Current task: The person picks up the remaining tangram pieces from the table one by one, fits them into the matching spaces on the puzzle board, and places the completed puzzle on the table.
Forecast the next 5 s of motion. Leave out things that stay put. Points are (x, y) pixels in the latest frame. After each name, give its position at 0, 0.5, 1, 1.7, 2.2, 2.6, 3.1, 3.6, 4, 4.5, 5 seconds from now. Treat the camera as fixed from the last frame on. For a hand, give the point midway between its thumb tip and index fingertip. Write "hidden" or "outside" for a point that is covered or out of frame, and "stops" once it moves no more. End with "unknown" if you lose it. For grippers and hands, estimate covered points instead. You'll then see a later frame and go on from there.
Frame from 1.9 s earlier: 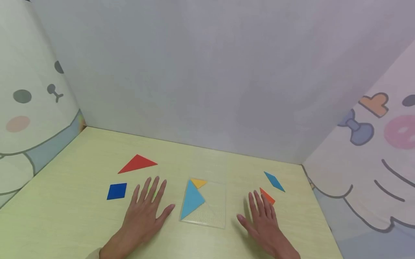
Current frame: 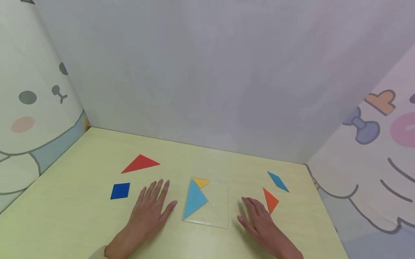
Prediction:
left hand: (170, 196) (173, 193) (171, 190) (168, 185) (165, 178) (163, 174) (159, 169) (155, 164) (151, 163) (148, 164) (145, 163)
right hand: (240, 212) (233, 222) (227, 225) stops

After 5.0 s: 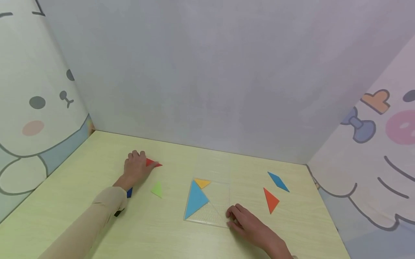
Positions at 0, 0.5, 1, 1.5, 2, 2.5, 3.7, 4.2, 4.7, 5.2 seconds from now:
large red triangle tangram piece: (149, 163) (148, 162) (148, 162) (147, 162) (148, 162) (148, 164) (156, 168) (165, 170) (177, 177) (184, 181)
left hand: (147, 164) (146, 165) (145, 164) (147, 163) (146, 163) (141, 160) (150, 161) (161, 164) (172, 169) (180, 174)

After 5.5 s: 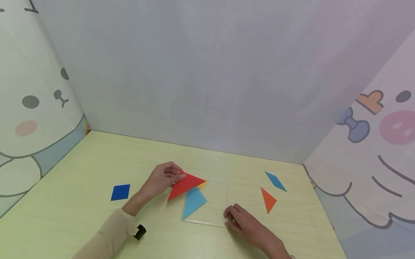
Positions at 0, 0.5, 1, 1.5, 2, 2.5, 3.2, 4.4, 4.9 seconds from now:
large red triangle tangram piece: (185, 184) (191, 190) (195, 197) (198, 203) (201, 208) (202, 210) (204, 215) (207, 214) (209, 215)
left hand: (181, 177) (188, 182) (194, 188) (199, 195) (204, 200) (207, 202) (208, 207) (208, 212) (207, 214)

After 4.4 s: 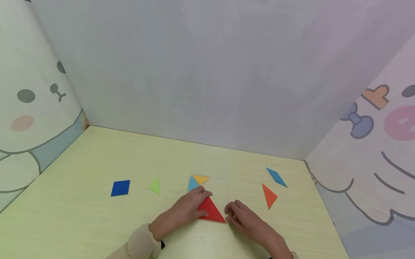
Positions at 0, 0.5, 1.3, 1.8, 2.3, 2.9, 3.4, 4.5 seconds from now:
left hand: (209, 208) (208, 211) (207, 215) (208, 220) (208, 220) (205, 218) (199, 213) (194, 215)

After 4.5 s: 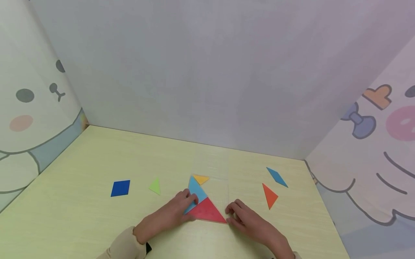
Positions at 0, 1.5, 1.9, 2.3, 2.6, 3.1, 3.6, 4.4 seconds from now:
right hand: (227, 222) (241, 206) (247, 200) (251, 195) (256, 191) (263, 185) (270, 181) (277, 179)

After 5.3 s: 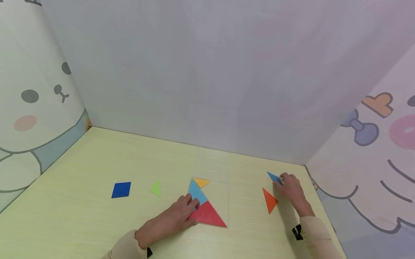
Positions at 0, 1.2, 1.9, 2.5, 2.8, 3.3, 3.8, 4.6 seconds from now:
blue parallelogram tangram piece: (277, 180) (277, 180) (276, 179) (277, 180) (277, 181) (276, 186) (273, 187) (267, 188)
right hand: (281, 182) (281, 181) (281, 182) (279, 182) (279, 182) (278, 183) (275, 183) (269, 183)

